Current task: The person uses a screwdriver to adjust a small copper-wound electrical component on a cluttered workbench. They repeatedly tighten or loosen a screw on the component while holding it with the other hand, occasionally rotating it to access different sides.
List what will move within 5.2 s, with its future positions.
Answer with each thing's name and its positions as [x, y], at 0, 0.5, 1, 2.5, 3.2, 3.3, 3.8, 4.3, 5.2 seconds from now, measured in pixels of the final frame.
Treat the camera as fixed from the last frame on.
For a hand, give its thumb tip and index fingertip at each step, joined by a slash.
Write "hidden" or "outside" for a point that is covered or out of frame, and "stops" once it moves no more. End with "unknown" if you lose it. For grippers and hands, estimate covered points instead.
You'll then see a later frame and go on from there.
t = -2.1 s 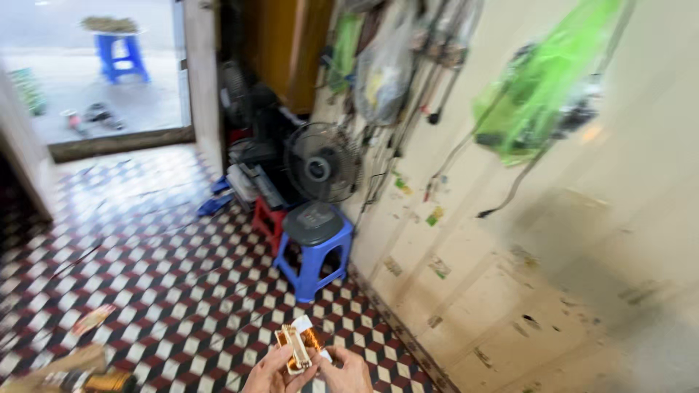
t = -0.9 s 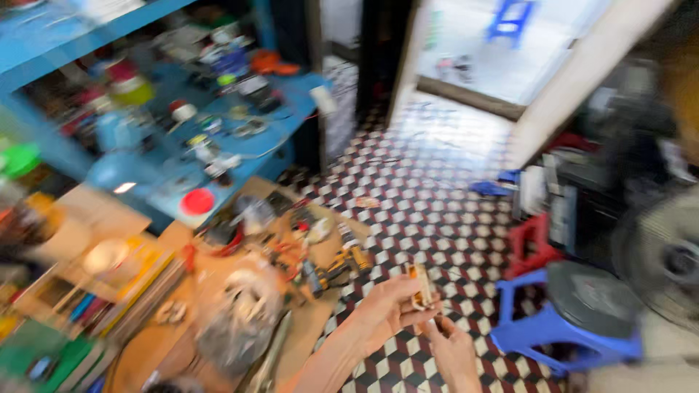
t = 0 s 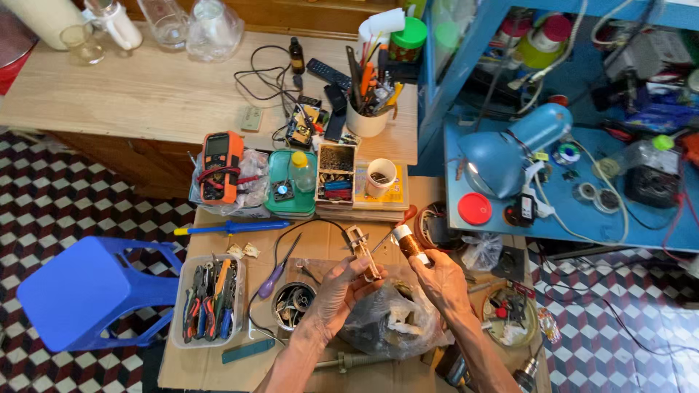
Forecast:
copper-wound rectangular plastic bobbin: [366, 262] [345, 229] [338, 255] [366, 216] [364, 211] [361, 211] [362, 218] [370, 222] [361, 228]
copper wire spool with white ends: [411, 246] [372, 183] [368, 240] hidden hidden hidden hidden hidden hidden
left hand: [363, 259]/[371, 261] [341, 226]/[349, 224] [331, 253]/[340, 253] [359, 205]/[372, 213] [359, 195]/[365, 204] [356, 197]/[359, 202] [356, 203]/[359, 212] [360, 207]/[363, 214] [351, 215]/[363, 222]
right hand: [413, 259]/[423, 255] [371, 192]/[389, 191] [371, 244]/[382, 237] [380, 242]/[375, 225] [383, 240]/[380, 241] [382, 243]/[379, 241] [386, 239]/[382, 240] [383, 237]/[379, 238] [376, 229]/[371, 231]

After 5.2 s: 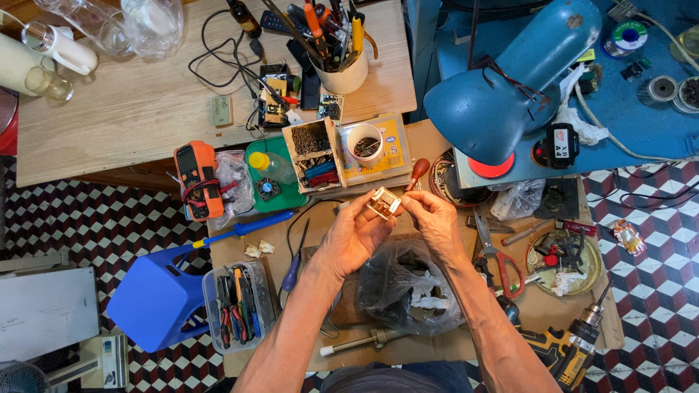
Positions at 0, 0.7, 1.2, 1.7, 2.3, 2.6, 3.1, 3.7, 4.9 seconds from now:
copper-wound rectangular plastic bobbin: [384, 203] [387, 231] [378, 226] [381, 225] [388, 223] [386, 216] [381, 211] [381, 213] [369, 254]
left hand: [368, 193]/[386, 195] [388, 245]/[384, 219] [386, 240]/[375, 215] [389, 237]/[377, 215] [392, 234]/[382, 214] [386, 219]/[378, 209] [378, 211]/[375, 207] [371, 208]/[376, 212] [365, 258]/[368, 240]
right hand: [405, 199]/[400, 200] [398, 213]/[398, 212] [395, 235]/[398, 233] [402, 234]/[405, 233] [402, 231]/[405, 232] [400, 231]/[404, 232] [399, 236]/[401, 238] [398, 233]/[397, 236] [373, 217]/[377, 214]

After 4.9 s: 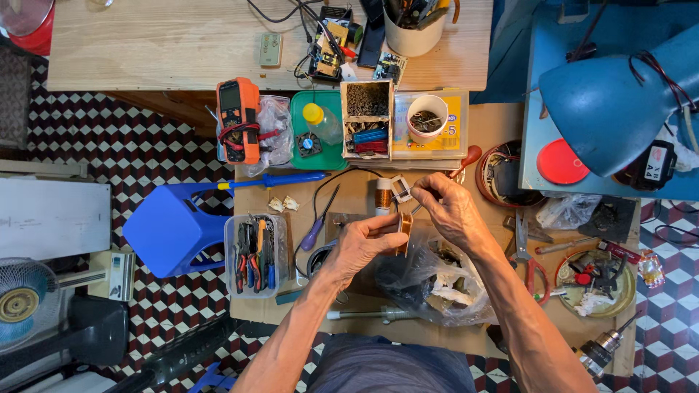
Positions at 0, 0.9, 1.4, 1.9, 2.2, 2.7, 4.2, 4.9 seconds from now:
copper-wound rectangular plastic bobbin: [404, 233] [395, 219] [403, 207] [406, 200] [408, 200] [413, 213] [404, 234] [404, 231]
left hand: [401, 237]/[403, 217] [398, 231]/[393, 209] [399, 209]/[399, 198] [402, 199]/[405, 194] [399, 196]/[405, 198] [402, 206]/[413, 209] [402, 243]/[398, 220] [400, 239]/[397, 214]
right hand: [415, 194]/[418, 192] [412, 233]/[415, 230] [413, 241]/[416, 240] [417, 236]/[418, 234] [417, 233]/[417, 232] [418, 211]/[413, 212] [411, 196]/[415, 192] [413, 192]/[416, 189]

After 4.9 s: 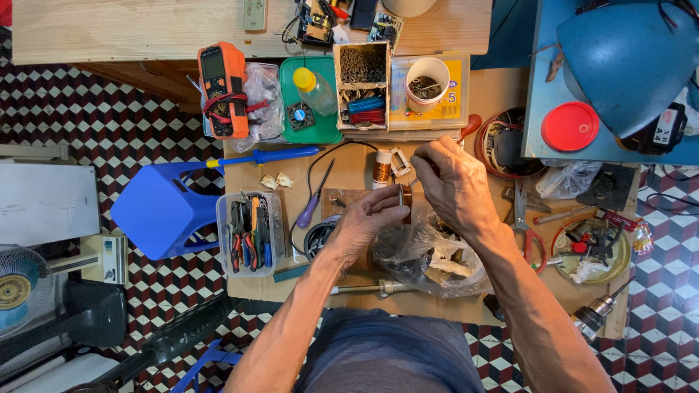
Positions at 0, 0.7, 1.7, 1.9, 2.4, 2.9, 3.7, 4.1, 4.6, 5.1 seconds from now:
copper-wound rectangular plastic bobbin: [405, 204] [403, 196] [409, 179] [410, 183] [402, 204] [398, 210] [403, 192] [406, 193] [393, 200] [391, 182]
left hand: [403, 211]/[397, 187] [401, 197]/[399, 179] [401, 177]/[407, 168] [402, 183]/[411, 175] [387, 197]/[404, 196] [388, 208]/[400, 199] [398, 194]/[400, 180] [399, 193]/[404, 181] [387, 201]/[392, 184] [386, 189]/[384, 164]
right hand: [416, 162]/[419, 158] [413, 210]/[417, 205] [416, 210]/[416, 209] [417, 193]/[415, 194] [415, 167]/[414, 163] [407, 171]/[407, 164] [410, 227]/[409, 223] [409, 223]/[408, 220] [409, 171]/[407, 168] [405, 217]/[404, 216]

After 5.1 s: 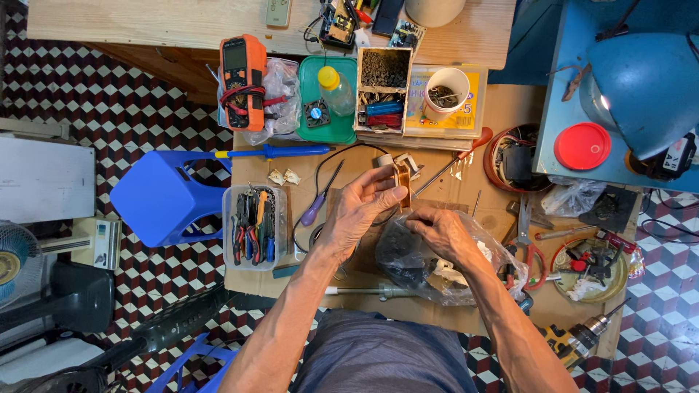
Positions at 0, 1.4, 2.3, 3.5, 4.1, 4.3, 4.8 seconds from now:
copper-wound rectangular plastic bobbin: [403, 188] [407, 216] [424, 209] [415, 219] [406, 215] [402, 212] [402, 208]
left hand: [399, 193]/[397, 170] [405, 220]/[404, 204] [419, 213]/[423, 192] [407, 231]/[414, 203] [393, 214]/[411, 207] [386, 207]/[407, 202] [384, 204]/[412, 200]
right hand: [409, 224]/[408, 223] [428, 190]/[429, 187] [431, 191]/[427, 187] [435, 175]/[436, 169] [436, 164]/[438, 160] [433, 163]/[434, 157] [431, 160]/[427, 164]

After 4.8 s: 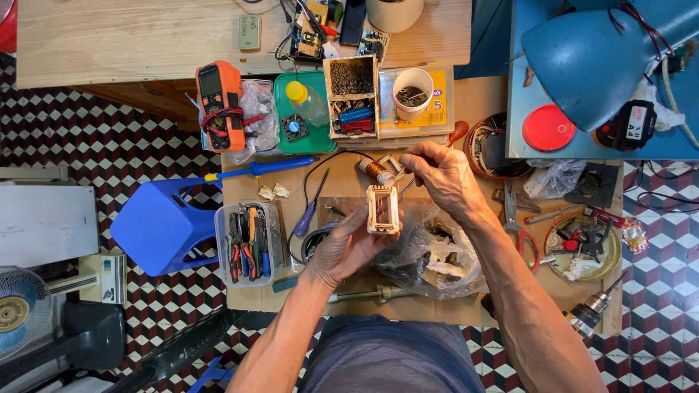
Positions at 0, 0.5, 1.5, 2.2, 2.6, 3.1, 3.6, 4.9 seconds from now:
copper-wound rectangular plastic bobbin: [382, 210] [399, 223] [399, 205] [405, 184] [417, 203] [412, 211] [405, 196] [402, 213]
left hand: [364, 207]/[391, 200] [391, 228]/[402, 209] [394, 207]/[396, 192] [398, 182]/[405, 177] [411, 203]/[418, 191] [409, 213]/[408, 199] [402, 196]/[399, 184] [400, 218]/[395, 201]
right hand: [405, 160]/[403, 164] [413, 166]/[410, 165] [410, 221]/[411, 217] [416, 225]/[416, 225] [413, 163]/[410, 161] [425, 156]/[427, 154] [422, 194]/[427, 191] [414, 186]/[414, 178]

